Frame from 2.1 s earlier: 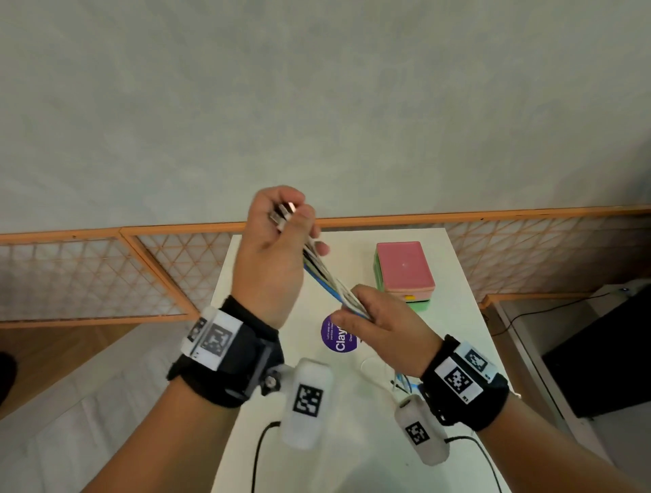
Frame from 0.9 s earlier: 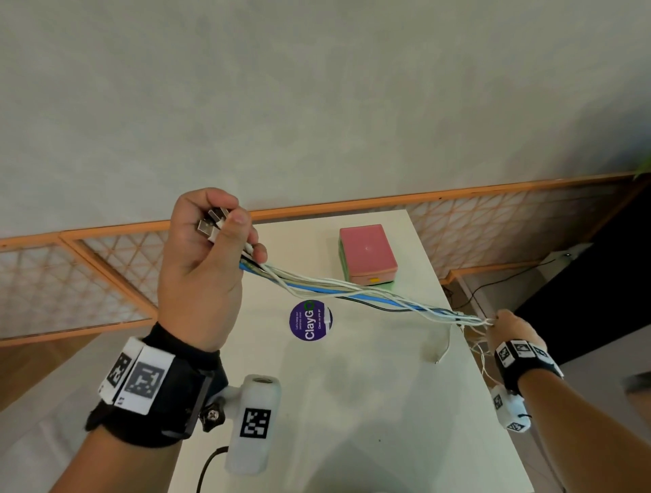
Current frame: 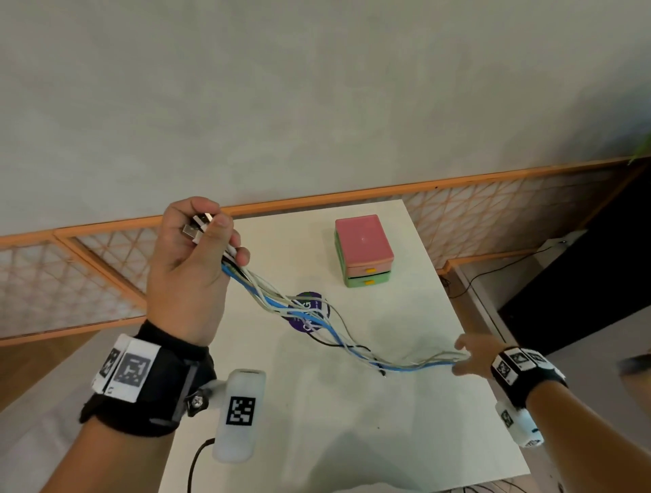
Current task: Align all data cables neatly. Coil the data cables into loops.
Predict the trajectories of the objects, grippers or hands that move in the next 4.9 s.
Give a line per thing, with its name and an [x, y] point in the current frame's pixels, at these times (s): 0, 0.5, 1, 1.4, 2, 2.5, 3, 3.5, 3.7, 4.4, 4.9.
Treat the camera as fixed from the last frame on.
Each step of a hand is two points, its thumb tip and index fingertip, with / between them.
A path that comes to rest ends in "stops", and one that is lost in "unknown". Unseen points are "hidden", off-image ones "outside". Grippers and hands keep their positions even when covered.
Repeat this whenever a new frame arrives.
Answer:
bundle of white, blue and black data cables: [325, 327] [280, 297] [323, 320] [315, 276] [298, 288] [295, 300] [278, 288] [317, 309] [322, 304] [320, 288] [323, 279]
left hand: [224, 221]/[218, 213] [255, 249]/[252, 245] [318, 335]/[323, 282] [312, 288]/[303, 303] [312, 249]/[306, 247] [303, 239]/[299, 279] [273, 242]/[285, 272] [349, 341]/[325, 320] [339, 318]/[321, 323] [323, 304]/[327, 320] [331, 306]/[306, 279]
right hand: [453, 372]/[460, 354] [288, 323]/[304, 328] [314, 332]/[314, 333] [326, 277]/[333, 294] [292, 329]/[297, 339] [286, 328]/[308, 347] [302, 340]/[320, 335] [331, 314]/[345, 311] [323, 307]/[336, 300] [293, 288]/[288, 271] [294, 274]/[275, 262]

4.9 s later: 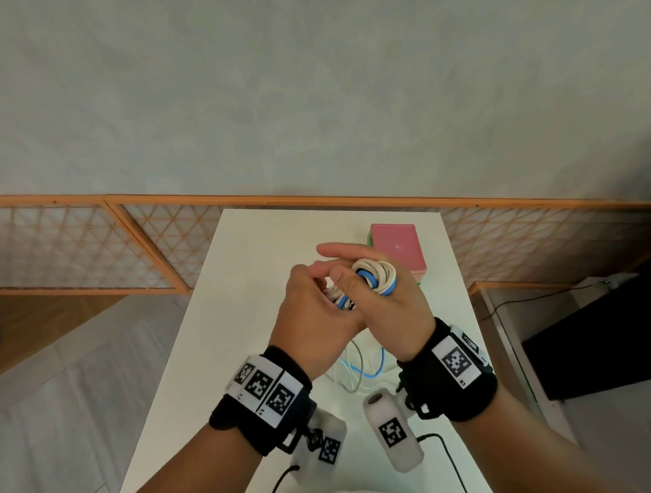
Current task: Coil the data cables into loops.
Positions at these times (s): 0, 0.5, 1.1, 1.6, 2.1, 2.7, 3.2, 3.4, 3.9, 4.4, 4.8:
bundle of white, blue and black data cables: [368, 281] [379, 279] [280, 255] [340, 293] [327, 289] [337, 309] [351, 296] [365, 275] [325, 262] [255, 243] [256, 246]
left hand: [373, 308]/[348, 277] [379, 314]/[380, 323] [310, 233]/[307, 260] [361, 312]/[348, 316] [349, 300]/[337, 323] [374, 338]/[371, 339] [358, 326]/[365, 329] [375, 305]/[386, 287] [360, 291]/[356, 302] [293, 242]/[292, 255] [290, 245]/[293, 253]
right hand: [340, 271]/[324, 256] [334, 262]/[363, 307] [343, 325]/[355, 336] [372, 307]/[374, 324] [376, 289]/[382, 297] [356, 315]/[322, 261] [322, 301]/[320, 285] [323, 274]/[332, 275] [326, 304]/[334, 231] [342, 326]/[340, 329] [371, 313]/[364, 314]

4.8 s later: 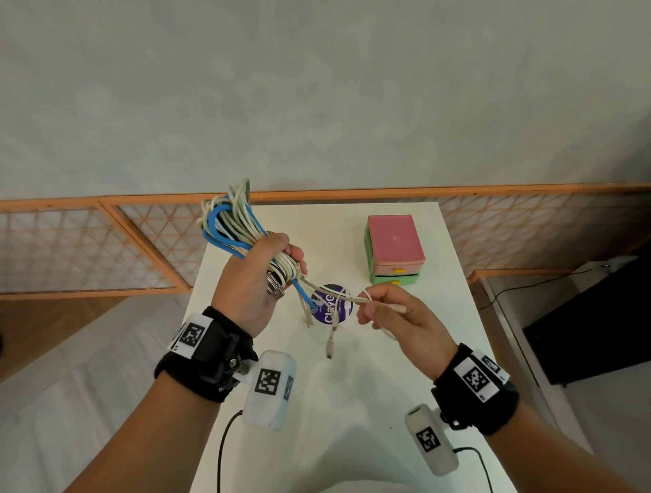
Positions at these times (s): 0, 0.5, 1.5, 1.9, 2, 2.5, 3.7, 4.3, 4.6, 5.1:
bundle of white, blue and black data cables: [249, 242] [251, 240] [285, 253] [238, 237] [232, 241] [340, 319] [338, 316] [340, 312] [346, 303] [323, 276]
left hand: [284, 239]/[287, 248] [286, 238]/[289, 248] [318, 258]/[323, 279] [282, 235]/[284, 249] [272, 236]/[273, 250] [352, 352]/[343, 330] [333, 343]/[318, 347] [349, 344]/[348, 353] [363, 335]/[354, 340] [345, 297]/[342, 304]
right hand: [368, 304]/[361, 306] [368, 320]/[368, 322] [351, 315]/[370, 249] [319, 323]/[331, 335] [326, 330]/[341, 339] [354, 341]/[345, 338] [371, 324]/[356, 267] [347, 315]/[325, 317] [347, 309]/[327, 290] [354, 288]/[318, 281]

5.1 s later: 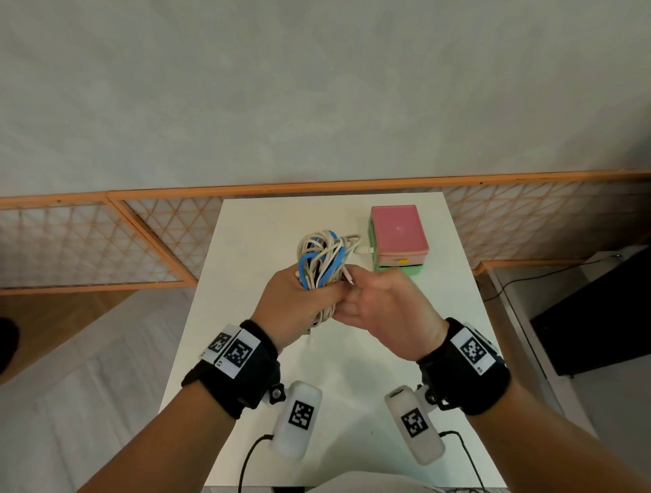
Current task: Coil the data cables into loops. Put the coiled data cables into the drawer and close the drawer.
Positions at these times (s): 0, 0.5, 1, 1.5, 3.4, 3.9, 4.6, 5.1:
bundle of white, blue and black data cables: [323, 264] [315, 252] [319, 282] [362, 286] hidden hidden [436, 321] [417, 328]
green drawer with yellow handle: [404, 269] [404, 269] [404, 269] [404, 269] [404, 269] [406, 271] [410, 274] [413, 295]
small pink-topped drawer box: [399, 236] [399, 236] [399, 236] [399, 236] [399, 236] [398, 242] [397, 251] [402, 269]
left hand: [346, 286]/[343, 292] [332, 276]/[325, 282] [311, 299]/[294, 296] [363, 308]/[359, 292] unknown
right hand: [353, 275]/[318, 269] [338, 238]/[302, 240] [355, 278]/[356, 286] [367, 295]/[360, 304] unknown

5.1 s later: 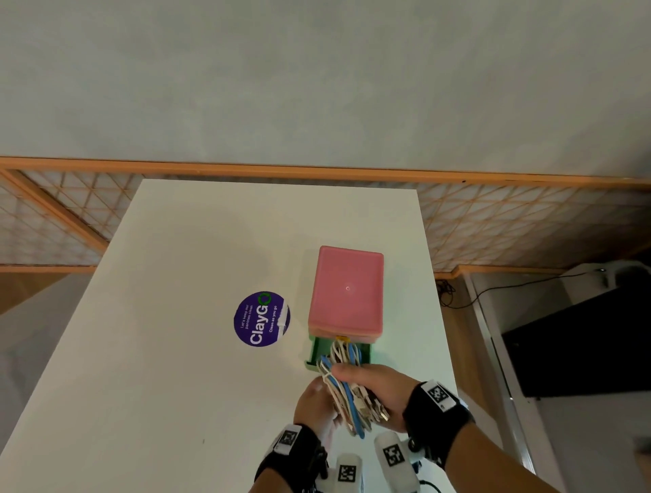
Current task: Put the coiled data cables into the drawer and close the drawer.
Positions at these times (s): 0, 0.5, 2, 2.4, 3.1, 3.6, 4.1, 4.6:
bundle of white, blue and black data cables: [350, 387] [344, 388] [341, 379] [340, 373] [339, 378] [342, 371] [341, 366] [353, 339]
green drawer with yellow handle: [339, 355] [337, 360] [338, 359] [358, 343] [358, 343] [358, 343] [358, 343] [354, 349]
small pink-topped drawer box: [348, 292] [350, 294] [346, 285] [346, 285] [348, 281] [349, 281] [346, 278] [344, 278]
left hand: [340, 381]/[348, 379] [327, 389]/[342, 379] [344, 399]/[349, 401] [296, 384]/[303, 389] [329, 325]/[345, 288] [340, 326]/[356, 297] [341, 384]/[351, 299] [350, 370]/[347, 305]
right hand: [331, 371]/[323, 388] [322, 379]/[320, 385] [319, 368]/[328, 380] [327, 350]/[337, 371] [328, 355]/[339, 367] [333, 349]/[333, 354] [326, 333]/[331, 329] [359, 401]/[351, 366]

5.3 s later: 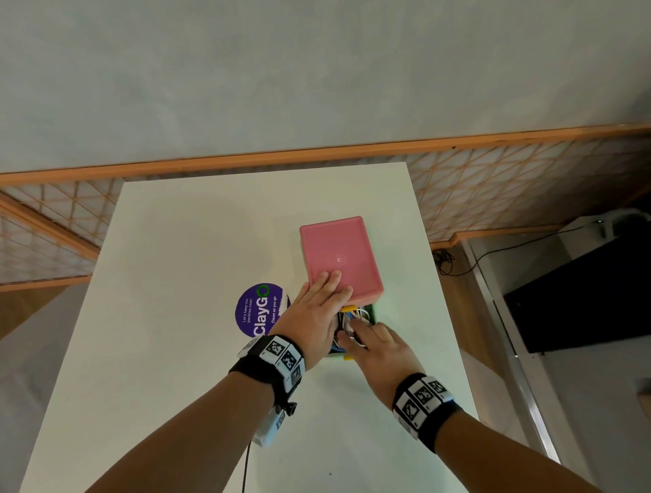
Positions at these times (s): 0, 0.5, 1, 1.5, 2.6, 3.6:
green drawer with yellow handle: [353, 332] [354, 322] [354, 322] [357, 310] [354, 315] [353, 315]
left hand: [334, 311]/[348, 283] [319, 315]/[345, 280] [318, 317]/[348, 283] [314, 315]/[348, 280] [317, 317]/[346, 282] [321, 316]/[347, 288]
right hand: [369, 358]/[346, 338] [365, 339]/[379, 331] [360, 317]/[342, 342] [340, 311]/[333, 310] [340, 311]/[335, 324] [358, 362]/[353, 358]

